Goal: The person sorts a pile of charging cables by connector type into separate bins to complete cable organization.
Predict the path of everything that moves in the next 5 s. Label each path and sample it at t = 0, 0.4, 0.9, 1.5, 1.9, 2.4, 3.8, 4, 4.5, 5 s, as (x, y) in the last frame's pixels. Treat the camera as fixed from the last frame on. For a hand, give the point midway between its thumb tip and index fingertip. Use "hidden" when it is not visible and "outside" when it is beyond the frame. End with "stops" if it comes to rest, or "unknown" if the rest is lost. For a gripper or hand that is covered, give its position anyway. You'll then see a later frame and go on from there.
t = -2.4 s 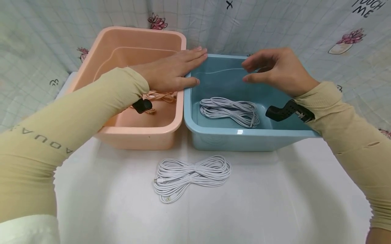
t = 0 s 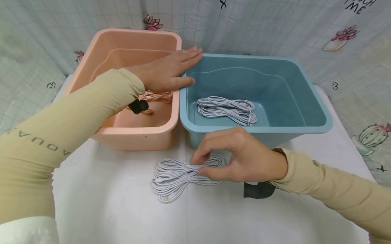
right hand: (196, 172) (188, 180) (181, 176) (180, 171) (180, 171) (182, 169) stops

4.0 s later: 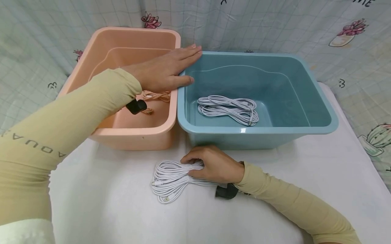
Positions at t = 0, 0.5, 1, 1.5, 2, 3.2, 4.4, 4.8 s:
white coiled USB-C cable: (189, 170) (189, 172) (189, 172) (190, 173) (192, 173) (192, 172) (195, 176) (203, 175)
right hand: (183, 169) (183, 171) (183, 171) (184, 172) (186, 173) (186, 173) (193, 177) (200, 174)

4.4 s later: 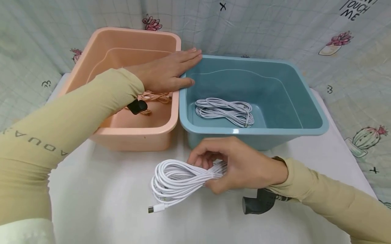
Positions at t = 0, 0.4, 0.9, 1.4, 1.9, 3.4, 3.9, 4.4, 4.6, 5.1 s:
white coiled USB-C cable: (200, 176) (210, 174) (228, 147) (246, 118) (255, 94) (244, 79) (244, 82) (229, 104) stops
right hand: (196, 177) (205, 173) (226, 147) (247, 113) (254, 92) (239, 78) (236, 80) (236, 77) stops

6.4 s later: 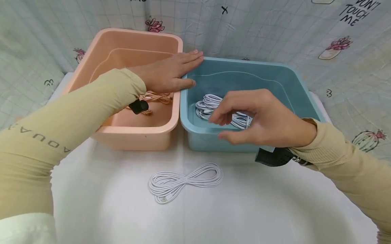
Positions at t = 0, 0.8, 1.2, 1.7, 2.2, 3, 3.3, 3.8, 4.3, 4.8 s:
white figure-eight USB cable: (185, 180) (185, 180) (185, 180) (185, 180) (185, 180) (187, 178) (187, 180) (189, 182) (193, 183) (197, 183)
right hand: (216, 132) (184, 187) (180, 189) (176, 186) (175, 186) (177, 180) (177, 181) (178, 183) (180, 185) (184, 186)

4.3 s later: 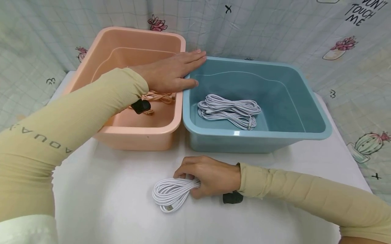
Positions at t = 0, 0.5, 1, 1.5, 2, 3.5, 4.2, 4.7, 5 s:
white figure-eight USB cable: (195, 184) (198, 184) (202, 183) (207, 180) (214, 172) (252, 91) (251, 81) (251, 78) (248, 79)
right hand: (182, 186) (186, 187) (190, 185) (194, 181) (199, 174) (241, 87) (241, 78) (241, 75) (238, 75)

